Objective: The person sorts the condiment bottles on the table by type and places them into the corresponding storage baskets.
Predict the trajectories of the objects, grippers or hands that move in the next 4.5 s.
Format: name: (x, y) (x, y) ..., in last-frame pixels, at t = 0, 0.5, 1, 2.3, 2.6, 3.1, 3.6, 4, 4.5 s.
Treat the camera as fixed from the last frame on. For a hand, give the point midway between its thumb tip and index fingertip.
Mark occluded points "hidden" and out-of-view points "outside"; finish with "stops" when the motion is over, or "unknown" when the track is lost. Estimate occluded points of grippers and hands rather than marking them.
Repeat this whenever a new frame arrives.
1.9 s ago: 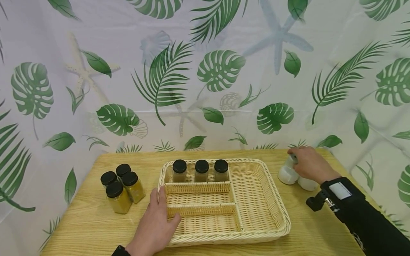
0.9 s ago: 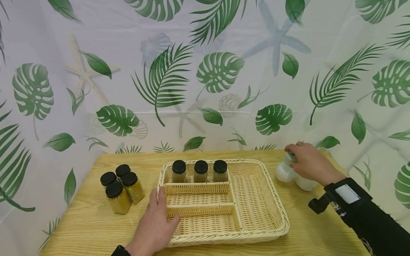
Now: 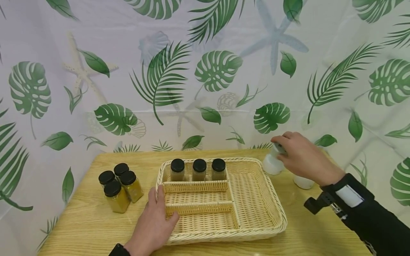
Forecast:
white shaker with blue lid: (274, 160) (259, 161) (249, 169) (246, 175) stops
right hand: (274, 147) (260, 148) (250, 156) (246, 162) (246, 162) (253, 161) (272, 157) (287, 158) (301, 162)

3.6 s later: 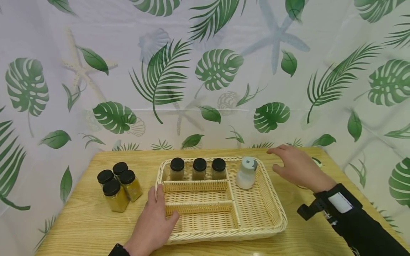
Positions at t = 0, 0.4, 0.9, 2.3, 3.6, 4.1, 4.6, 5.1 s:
right hand: (272, 157) (287, 158) (301, 161) (304, 160) (304, 161) (303, 160) (301, 159) (294, 161)

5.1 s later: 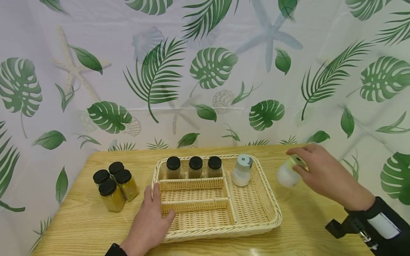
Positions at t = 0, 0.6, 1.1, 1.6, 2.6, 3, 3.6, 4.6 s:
white shaker with light green lid: (290, 171) (281, 175) (269, 180) (257, 186) (250, 199) stops
right hand: (289, 158) (280, 162) (269, 168) (258, 174) (250, 186) (247, 185) (248, 181) (261, 164)

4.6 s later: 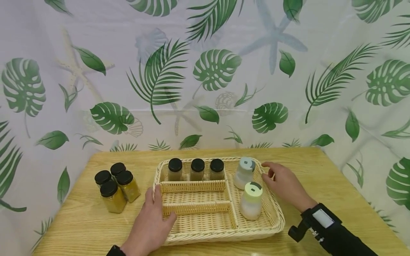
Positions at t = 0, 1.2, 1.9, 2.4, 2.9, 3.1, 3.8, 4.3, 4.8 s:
black-lidded jar of yellow powder: (129, 186) (129, 186) (129, 186) (129, 186) (129, 186) (130, 186) (132, 188) (135, 185) (143, 179)
left hand: (176, 191) (176, 190) (171, 187) (154, 174) (143, 170) (142, 172) (144, 174) (146, 170) (156, 166)

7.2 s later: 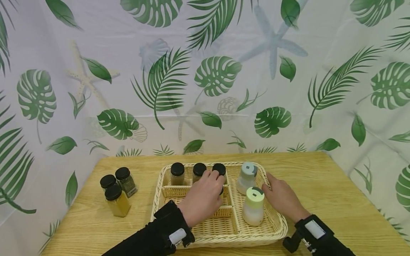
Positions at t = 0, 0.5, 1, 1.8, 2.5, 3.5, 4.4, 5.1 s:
left hand: (226, 183) (226, 183) (226, 183) (219, 181) (175, 175) (136, 184) (135, 187) (138, 182)

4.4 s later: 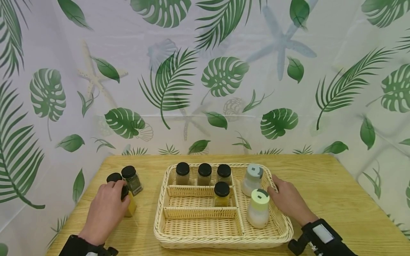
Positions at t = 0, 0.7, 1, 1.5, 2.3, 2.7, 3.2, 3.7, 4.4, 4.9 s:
black-lidded jar of yellow powder: (126, 201) (129, 198) (135, 193) (148, 184) (170, 183) (179, 188) (183, 192) stops
left hand: (140, 185) (144, 181) (149, 177) (162, 169) (183, 170) (191, 174) (195, 179) (197, 181) (198, 182) (195, 178)

